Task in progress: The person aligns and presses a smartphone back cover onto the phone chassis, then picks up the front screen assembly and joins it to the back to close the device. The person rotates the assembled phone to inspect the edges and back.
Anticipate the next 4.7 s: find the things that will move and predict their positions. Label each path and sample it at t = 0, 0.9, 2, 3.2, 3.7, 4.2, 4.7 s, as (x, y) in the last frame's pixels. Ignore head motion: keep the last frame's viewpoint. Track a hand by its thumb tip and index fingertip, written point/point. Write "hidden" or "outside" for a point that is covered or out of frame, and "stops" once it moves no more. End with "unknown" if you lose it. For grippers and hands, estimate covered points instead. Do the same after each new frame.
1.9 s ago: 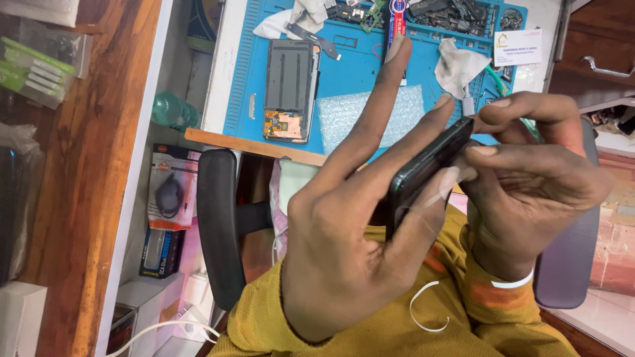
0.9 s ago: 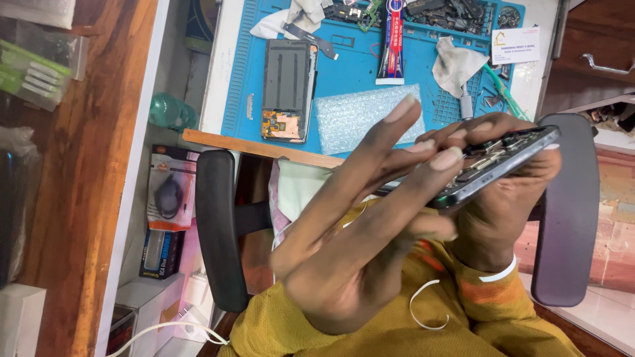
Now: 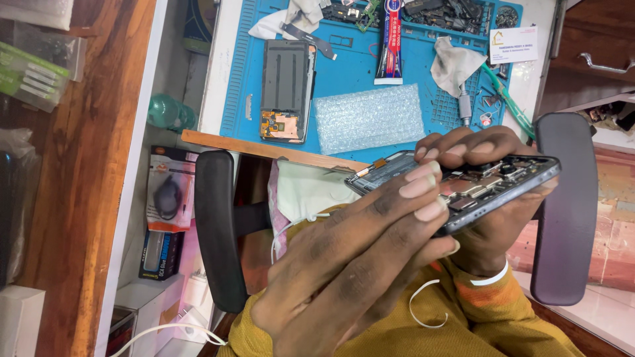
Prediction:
black smartphone with exposed battery: (456, 186) (461, 184) (447, 142) (425, 93) (425, 104) (432, 110) (449, 108)
left hand: (453, 234)/(433, 197) (448, 223)/(426, 189) (422, 216)/(428, 165) (436, 177)/(401, 126) (414, 188)/(397, 129) (415, 188)/(396, 138) (417, 190)/(394, 131)
right hand: (464, 178)/(475, 166) (451, 168)/(464, 158) (472, 153)/(459, 134) (445, 109)/(434, 61) (450, 79)/(424, 64) (461, 81)/(435, 65) (490, 75)/(463, 54)

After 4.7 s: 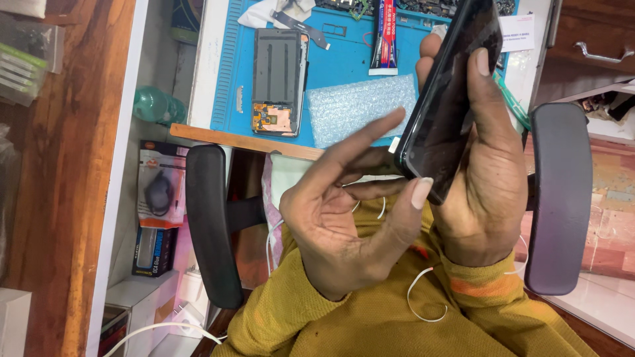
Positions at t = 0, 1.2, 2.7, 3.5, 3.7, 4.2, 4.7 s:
black smartphone with exposed battery: (449, 97) (485, 91) (454, 101) (473, 102) (486, 97) (450, 77) (423, 59)
left hand: (415, 183)/(390, 121) (451, 199)/(436, 158) (419, 181)/(401, 128) (436, 198)/(401, 128) (436, 196)/(400, 122) (400, 152)/(381, 115) (363, 157)/(356, 120)
right hand: (491, 62)/(462, 40) (527, 77)/(479, 48) (466, 84)/(434, 40) (474, 89)/(456, 36) (498, 79)/(474, 32) (548, 98)/(534, 13) (465, 158)/(450, 99)

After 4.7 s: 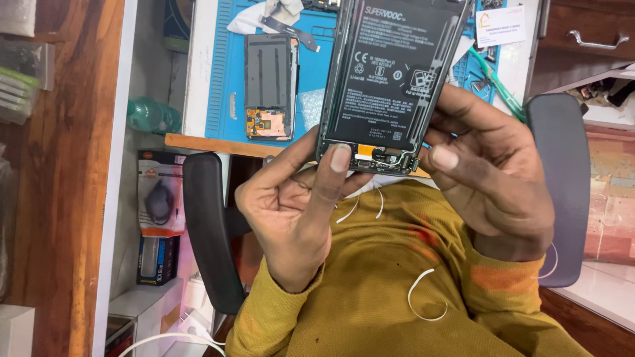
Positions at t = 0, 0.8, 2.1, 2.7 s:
black smartphone with exposed battery: (392, 55) (381, 58) (356, 67) (365, 74)
left hand: (339, 155)/(333, 119) (346, 160)/(328, 123) (335, 163)/(316, 133) (342, 178)/(315, 154)
right hand: (441, 150)/(424, 93) (404, 159)/(409, 98) (396, 158)/(383, 106) (396, 158)/(381, 119)

